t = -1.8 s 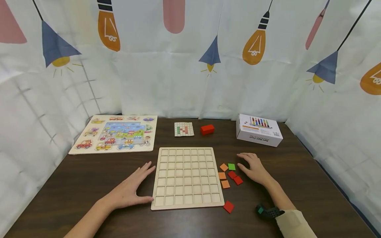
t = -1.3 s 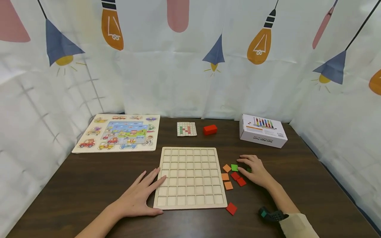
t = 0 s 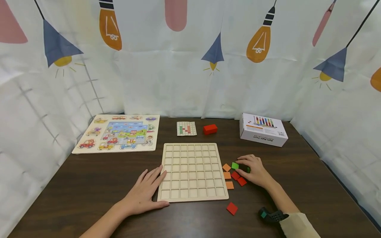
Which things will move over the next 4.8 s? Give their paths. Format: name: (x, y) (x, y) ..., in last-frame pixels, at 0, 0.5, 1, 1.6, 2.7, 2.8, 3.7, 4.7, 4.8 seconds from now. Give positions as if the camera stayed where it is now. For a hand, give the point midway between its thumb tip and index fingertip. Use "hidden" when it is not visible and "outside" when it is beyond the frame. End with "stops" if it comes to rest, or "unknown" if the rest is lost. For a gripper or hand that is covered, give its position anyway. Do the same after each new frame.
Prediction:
green square tile: (235, 166) (235, 165) (234, 163) (221, 159) (190, 152) (188, 152) (176, 159) stops
right hand: (231, 169) (232, 168) (230, 166) (216, 162) (185, 155) (183, 155) (170, 162) stops

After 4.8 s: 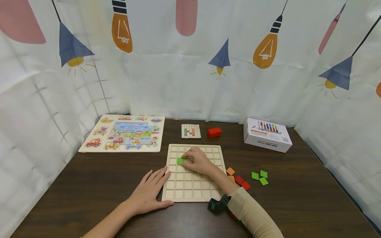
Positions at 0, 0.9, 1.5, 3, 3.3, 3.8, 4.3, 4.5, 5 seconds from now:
green square tile: (255, 176) (255, 176) (255, 176) (255, 176) (255, 175) (255, 175) (253, 174) (249, 173) (236, 170)
right hand: (175, 164) (180, 163) (197, 162) (248, 176) (249, 177) (248, 177) (246, 176) (242, 175) (229, 172)

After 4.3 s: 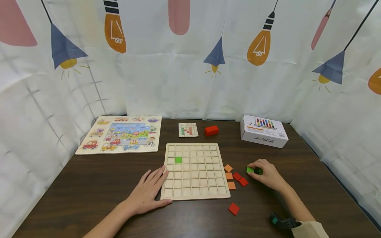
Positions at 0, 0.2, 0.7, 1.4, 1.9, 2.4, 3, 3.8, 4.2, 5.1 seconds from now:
green square tile: (250, 171) (246, 170) (233, 167) (214, 165) (201, 166) (189, 167) (178, 168) stops
red square tile: (234, 209) (234, 209) (234, 209) (234, 209) (229, 206) (227, 203) (224, 203) stops
right hand: (244, 173) (239, 172) (227, 169) (207, 168) (193, 169) (181, 170) (170, 172) (170, 171) (171, 171) (180, 166)

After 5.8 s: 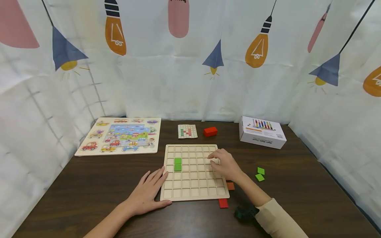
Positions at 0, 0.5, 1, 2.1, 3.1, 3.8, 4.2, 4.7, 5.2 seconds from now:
green square tile: (261, 171) (261, 171) (261, 171) (260, 170) (245, 164) (227, 164) (215, 165) (202, 167) (190, 171)
right hand: (204, 162) (229, 162) (249, 168) (257, 174) (241, 168) (222, 169) (212, 170) (198, 171) (185, 176)

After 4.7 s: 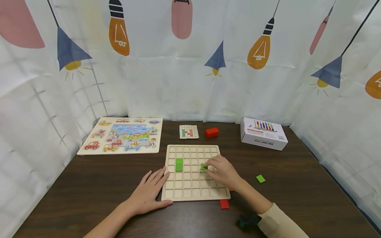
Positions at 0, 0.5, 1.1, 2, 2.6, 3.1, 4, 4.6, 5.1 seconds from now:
green square tile: (204, 167) (191, 171) (180, 175) stops
right hand: (199, 171) (186, 176) (176, 180) (173, 181) (173, 180) (181, 173) (211, 166) (234, 167) (245, 175)

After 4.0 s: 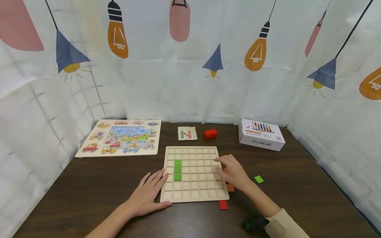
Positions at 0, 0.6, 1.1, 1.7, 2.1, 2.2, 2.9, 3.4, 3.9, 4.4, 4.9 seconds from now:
green square tile: (259, 179) (259, 179) (259, 179) (259, 178) (260, 179) (259, 179) (253, 177) (242, 174) (229, 173) (212, 174) (198, 177)
right hand: (210, 166) (233, 168) (243, 175) (249, 178) (249, 179) (248, 180) (243, 179) (232, 176) (219, 176) (202, 178) (188, 180)

